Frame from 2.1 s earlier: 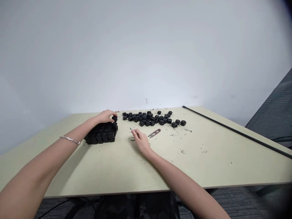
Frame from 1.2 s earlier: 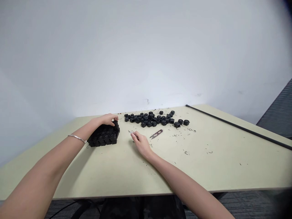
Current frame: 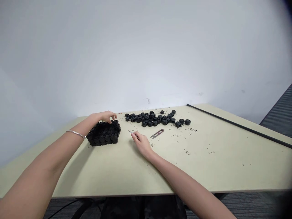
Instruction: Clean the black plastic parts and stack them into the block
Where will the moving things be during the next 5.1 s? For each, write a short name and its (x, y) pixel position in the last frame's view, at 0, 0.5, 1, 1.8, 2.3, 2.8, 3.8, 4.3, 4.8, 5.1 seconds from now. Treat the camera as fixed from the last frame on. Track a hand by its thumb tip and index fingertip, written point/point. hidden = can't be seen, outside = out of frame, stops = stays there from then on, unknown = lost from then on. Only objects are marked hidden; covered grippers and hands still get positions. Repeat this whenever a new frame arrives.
small metal blade tool: (131, 133) (131, 132) (130, 133) (129, 133) (133, 131) (136, 127) hidden hidden hidden hidden
black plastic cap: hidden hidden hidden hidden (134, 120) (134, 124) (131, 135) stops
left hand: (110, 123)/(116, 120) (111, 124)/(117, 121) (112, 124)/(117, 121) (112, 124)/(117, 121) (135, 125)/(140, 119) unknown
right hand: (132, 134)/(131, 138) (132, 134)/(131, 138) (132, 134)/(130, 138) (131, 135)/(130, 140) (134, 132)/(131, 136) (138, 129)/(136, 137) (132, 135)/(137, 143) (133, 133)/(141, 141) (131, 136)/(138, 143) (134, 132)/(140, 140)

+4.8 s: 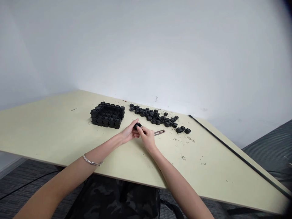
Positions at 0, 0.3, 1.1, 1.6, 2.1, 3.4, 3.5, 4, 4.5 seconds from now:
small metal blade tool: hidden hidden hidden (137, 125) (135, 125) (139, 123) (142, 123) (153, 122) (151, 120)
black plastic cap: (137, 127) (137, 126) (138, 123) (112, 99) (104, 106) hidden hidden hidden hidden
black plastic cap: hidden hidden hidden hidden hidden hidden hidden (144, 114) (139, 120)
left hand: (139, 119)/(137, 128) (139, 119)/(138, 128) (140, 117)/(139, 124) (114, 105)/(116, 99) (105, 110)/(108, 107) (119, 101)/(118, 99) (127, 102)/(127, 100) (143, 117)/(147, 114) (139, 121)/(141, 117)
right hand: (138, 127)/(142, 136) (142, 124)/(144, 133) (147, 122)/(148, 132) (138, 126)/(143, 135) (136, 126)/(141, 136) (141, 123)/(141, 134) (146, 122)/(143, 132) (152, 122)/(149, 128) (154, 121)/(146, 127)

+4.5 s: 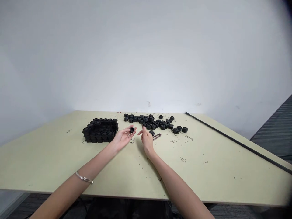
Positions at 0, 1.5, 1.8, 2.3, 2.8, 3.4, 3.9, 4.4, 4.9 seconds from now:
small metal blade tool: (142, 127) (135, 133) hidden hidden hidden hidden hidden hidden hidden
black plastic cap: (132, 130) (131, 133) (130, 131) (130, 133) (130, 134) (130, 133) (127, 135) (128, 136) (128, 137)
left hand: (131, 131)/(133, 126) (129, 133)/(130, 131) (127, 131)/(129, 130) (126, 130)/(129, 132) (127, 132)/(128, 132) (127, 132)/(128, 132) (125, 129)/(128, 134) (128, 129)/(130, 135) (125, 129)/(129, 138)
right hand: (145, 127)/(139, 136) (133, 135)/(133, 133) (131, 137)/(132, 132) (131, 138)/(133, 134) (131, 138)/(132, 135) (131, 138)/(131, 135) (128, 140)/(130, 138) stops

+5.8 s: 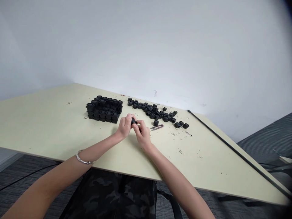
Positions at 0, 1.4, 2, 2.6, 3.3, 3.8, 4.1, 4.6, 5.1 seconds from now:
small metal blade tool: hidden hidden hidden hidden hidden (147, 131) (144, 131) (144, 124) (144, 122)
black plastic cap: (134, 122) (134, 123) (134, 123) (135, 123) (135, 119) (129, 114) (126, 106) (91, 93) (94, 98)
left hand: (130, 114)/(135, 124) (131, 116)/(134, 125) (131, 117)/(135, 124) (132, 118)/(135, 124) (132, 113)/(135, 120) (127, 105)/(130, 115) (131, 104)/(127, 104) (93, 96)/(90, 90) (94, 99)/(97, 98)
right hand: (134, 125)/(134, 125) (133, 127)/(133, 127) (133, 127)/(133, 126) (134, 127)/(134, 125) (136, 122)/(136, 125) (154, 115)/(149, 119) (146, 116)/(146, 119) (144, 120)/(144, 118) (143, 119)/(143, 117)

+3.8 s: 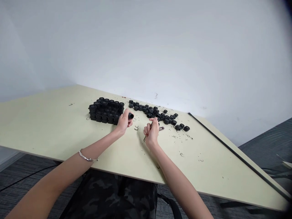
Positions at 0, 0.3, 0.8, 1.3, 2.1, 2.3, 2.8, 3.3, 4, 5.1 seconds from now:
small metal blade tool: (147, 133) (145, 133) (145, 126) (145, 124) (142, 117) (150, 118) (148, 119) (149, 121) (149, 120) (142, 119)
black plastic cap: (130, 116) (128, 108) (93, 95) (96, 100) (102, 100) hidden hidden hidden hidden hidden
black plastic cap: (157, 125) (157, 125) (157, 125) (157, 125) (157, 125) (154, 124) (145, 120) (139, 123) (137, 119) (138, 118)
left hand: (129, 107)/(132, 117) (132, 106)/(129, 106) (95, 98)/(93, 91) (96, 101)/(99, 99) (101, 103)/(104, 95) (107, 104)/(111, 96) (134, 120)/(137, 111) (141, 127)/(141, 121) (139, 122)/(137, 113) (136, 117)/(138, 116)
right hand: (155, 118)/(150, 121) (147, 118)/(147, 121) (145, 122)/(145, 120) (144, 121)/(144, 119) (143, 122)/(140, 120) (153, 122)/(151, 119) (145, 119)/(145, 122) (142, 119)/(143, 125) (144, 117)/(143, 122) (143, 120)/(141, 126)

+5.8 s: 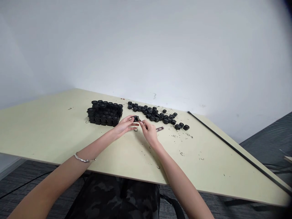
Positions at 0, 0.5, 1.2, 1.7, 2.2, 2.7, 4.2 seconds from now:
small metal blade tool: (140, 120) (139, 120) (137, 120) (140, 119) (137, 120) (136, 120) (152, 123)
black plastic cap: (136, 119) (136, 118) (136, 118) (108, 100) (103, 102) (104, 102) hidden
left hand: (135, 118)/(136, 117) (135, 119)/(137, 116) (135, 118)/(137, 115) (110, 103)/(109, 97) (102, 105)/(105, 100) (103, 105)/(105, 101) (106, 106)/(110, 99)
right hand: (141, 122)/(140, 127) (141, 121)/(141, 128) (140, 121)/(140, 127) (143, 120)/(142, 126) (140, 122)/(139, 127) (139, 122)/(139, 129) (155, 125)/(153, 118)

